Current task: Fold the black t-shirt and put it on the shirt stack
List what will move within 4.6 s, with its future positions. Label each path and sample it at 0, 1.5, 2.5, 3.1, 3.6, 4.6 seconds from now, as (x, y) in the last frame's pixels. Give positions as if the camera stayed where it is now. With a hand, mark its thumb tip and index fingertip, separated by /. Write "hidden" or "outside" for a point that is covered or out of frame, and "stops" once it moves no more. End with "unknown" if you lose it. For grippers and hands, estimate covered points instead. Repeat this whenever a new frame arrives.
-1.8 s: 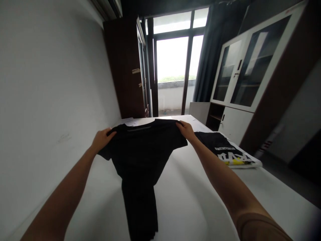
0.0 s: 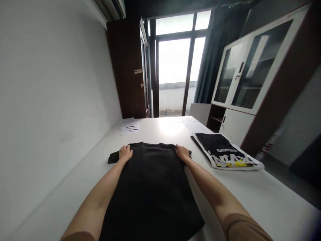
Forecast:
black Nike t-shirt: (151, 184) (145, 171) (132, 166) (124, 166) (133, 167) (140, 169)
left hand: (132, 149)/(130, 146) (189, 204)/(189, 197) unknown
right hand: (175, 148)/(176, 148) (178, 150)/(180, 150) (152, 134)/(151, 134) (160, 153)/(160, 150) (164, 140)/(162, 143) (171, 140)/(171, 145)

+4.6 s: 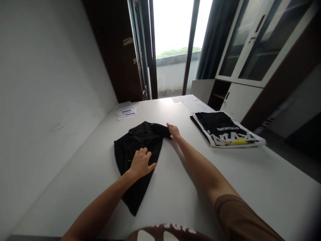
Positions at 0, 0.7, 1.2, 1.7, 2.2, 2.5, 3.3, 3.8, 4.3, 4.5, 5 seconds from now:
black Nike t-shirt: (138, 153) (159, 154) (167, 159) (167, 156) (165, 160) (161, 161) (161, 159) (150, 157) (147, 156) (146, 157) (149, 155)
left hand: (155, 162)/(152, 156) (158, 154)/(158, 158) (134, 147)/(134, 147) (128, 149)/(124, 153) (140, 155)/(142, 161) (141, 161)/(139, 167) (141, 174)/(141, 173) (124, 160)/(116, 170) (114, 172)/(106, 174) (114, 168)/(109, 169) (132, 138)/(132, 136)

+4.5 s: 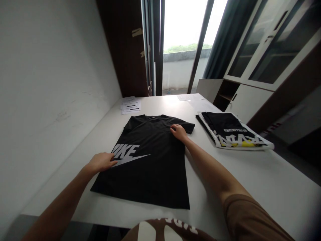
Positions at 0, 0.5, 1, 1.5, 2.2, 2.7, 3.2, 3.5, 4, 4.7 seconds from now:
black Nike t-shirt: (149, 153) (152, 151) (151, 152) (150, 151) (145, 147) (144, 148) (147, 153) (148, 153) (145, 154) (137, 155)
left hand: (118, 161)/(113, 162) (136, 134)/(135, 132) (125, 127)/(120, 125) (130, 131)/(130, 129) (161, 151)/(164, 146) (186, 185)/(185, 184) (191, 191)/(189, 192) (193, 193)/(187, 192) (166, 185)/(171, 178) (150, 188)/(154, 187)
right hand: (171, 128)/(170, 128) (175, 132)/(179, 131) (176, 131)/(177, 129) (173, 132)/(171, 130) (170, 133)/(167, 132) (175, 129)/(177, 125) (174, 124)/(178, 121) (177, 123)/(179, 119) (176, 115)/(177, 111) (140, 126)/(142, 122)

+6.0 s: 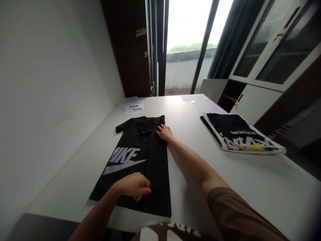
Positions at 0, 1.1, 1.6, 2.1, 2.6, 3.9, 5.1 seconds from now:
black Nike t-shirt: (140, 159) (152, 154) (154, 155) (154, 157) (153, 154) stops
left hand: (151, 190)/(144, 195) (187, 199)/(191, 183) (164, 163)/(167, 153) (163, 163)/(165, 152) (170, 179)/(177, 168) (177, 206)/(189, 188) (165, 169)/(167, 156)
right hand: (156, 131)/(158, 126) (163, 131)/(164, 125) (160, 136)/(160, 129) (157, 138)/(157, 131) (156, 138)/(156, 133) (164, 134)/(165, 129) (166, 132)/(168, 128)

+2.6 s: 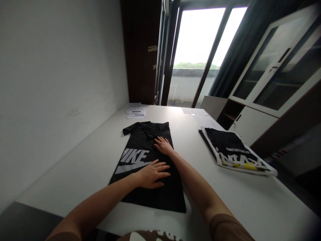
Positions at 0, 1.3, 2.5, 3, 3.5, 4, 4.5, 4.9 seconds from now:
left hand: (163, 186)/(171, 175) (168, 213)/(181, 196) (159, 176)/(163, 162) (157, 173)/(161, 161) (148, 158)/(149, 151) (142, 153)/(142, 146) (134, 150)/(134, 143) (131, 147)/(131, 144)
right hand: (155, 145)/(155, 139) (163, 141)/(164, 137) (165, 140)/(167, 136) (164, 140)/(165, 135) (160, 143)/(160, 138) (156, 142)/(157, 136) unknown

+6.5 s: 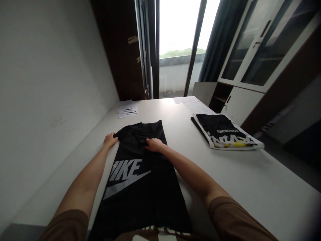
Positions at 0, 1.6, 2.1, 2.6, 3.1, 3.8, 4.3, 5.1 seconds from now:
black Nike t-shirt: (142, 169) (147, 165) (149, 165) (150, 165) (150, 164) (154, 163) stops
left hand: (117, 138)/(115, 134) (146, 116)/(146, 119) (145, 132)/(146, 132) (133, 168)/(133, 166) (130, 175)/(130, 178) (150, 170)/(150, 173) (145, 190)/(148, 193) (152, 166)/(159, 164)
right hand: (146, 147)/(148, 144) (154, 132)/(153, 131) (150, 134)/(150, 130) (148, 135)/(148, 132) (147, 130)/(146, 127) (154, 124)/(153, 122) stops

